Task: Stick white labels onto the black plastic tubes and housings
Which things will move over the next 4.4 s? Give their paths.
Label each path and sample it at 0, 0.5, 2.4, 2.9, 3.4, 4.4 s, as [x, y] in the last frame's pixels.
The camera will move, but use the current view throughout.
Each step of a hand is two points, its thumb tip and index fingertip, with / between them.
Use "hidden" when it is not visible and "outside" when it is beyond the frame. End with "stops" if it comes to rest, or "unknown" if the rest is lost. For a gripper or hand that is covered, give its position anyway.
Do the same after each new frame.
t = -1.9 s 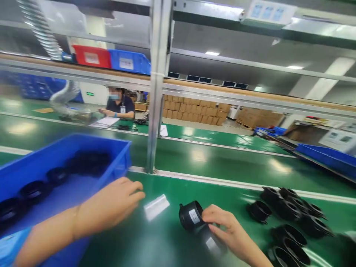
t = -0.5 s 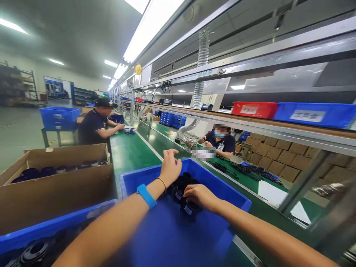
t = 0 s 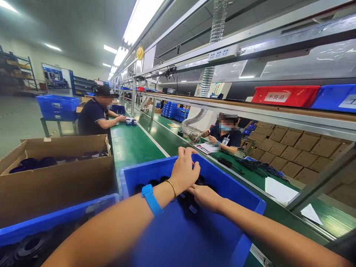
pair of labelled black plastic tubes: hidden hidden hidden hidden outside [183, 207]
right hand: [196, 196]/[184, 191] [194, 210]/[194, 194] unknown

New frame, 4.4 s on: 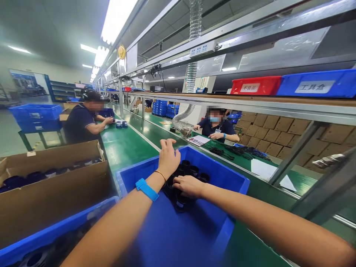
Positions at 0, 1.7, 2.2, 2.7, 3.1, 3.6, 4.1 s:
pair of labelled black plastic tubes: hidden hidden hidden hidden [174, 203] [168, 205] [168, 209]

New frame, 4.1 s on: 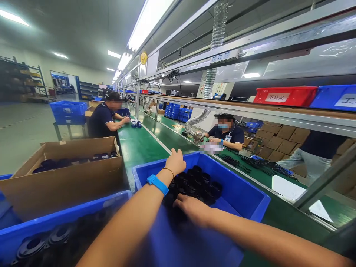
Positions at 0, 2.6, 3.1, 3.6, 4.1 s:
left hand: [184, 162]/[181, 156] [183, 204]/[181, 190] [184, 218]/[177, 201] [227, 232]/[220, 206] unknown

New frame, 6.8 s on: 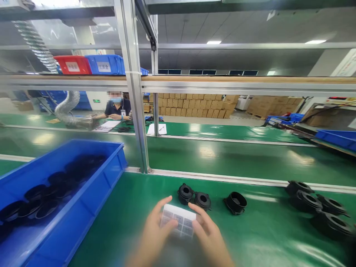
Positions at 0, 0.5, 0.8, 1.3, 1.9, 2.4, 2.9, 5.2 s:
white label sheet: [178, 220] [183, 218] [181, 222] [179, 228] [178, 231] [180, 232] [179, 231] [179, 218]
left hand: [179, 221]/[170, 198] [178, 226]/[176, 207] [175, 221]/[175, 206] [182, 225]/[180, 232] [180, 225]/[181, 230] [180, 225]/[180, 225] [179, 221]/[178, 226] [173, 213]/[170, 218]
right hand: [195, 221]/[190, 209] [191, 223]/[186, 213] [192, 221]/[188, 220] [190, 224]/[189, 226] [188, 225]/[186, 232] [186, 224]/[184, 228] [187, 223]/[186, 233] [208, 215]/[215, 204]

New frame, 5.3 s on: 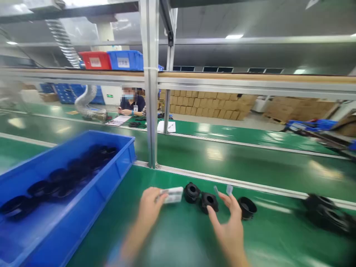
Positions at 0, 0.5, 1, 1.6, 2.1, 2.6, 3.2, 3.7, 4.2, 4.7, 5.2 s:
white label sheet: [171, 195] [162, 189] [161, 195] stops
black plastic housing: [209, 203] [219, 205] [198, 219] [202, 221] [194, 220] [185, 217] [181, 212] [183, 217] stops
small white label: [216, 190] [217, 189] [200, 188] [190, 194] [191, 196] [193, 199] [193, 213] [189, 221] [188, 222] stops
small white label: [229, 190] [229, 189] [216, 181] [199, 184] [201, 188] [200, 192] [198, 199] [194, 198] stops
left hand: [166, 194]/[166, 198] [171, 198]/[161, 178] [181, 194]/[203, 215] [194, 206]/[214, 224] [187, 208]/[196, 214] [181, 205]/[188, 207] [179, 203]/[182, 202] [182, 207]/[180, 200] [183, 209]/[180, 200] [182, 211]/[180, 200] [182, 212]/[179, 201]
right hand: [211, 208]/[226, 195] [233, 200]/[228, 191] [220, 227]/[216, 188] [215, 202]/[201, 189] [202, 204]/[202, 192] [197, 208]/[202, 199] [197, 209]/[200, 205] [192, 212]/[196, 203] stops

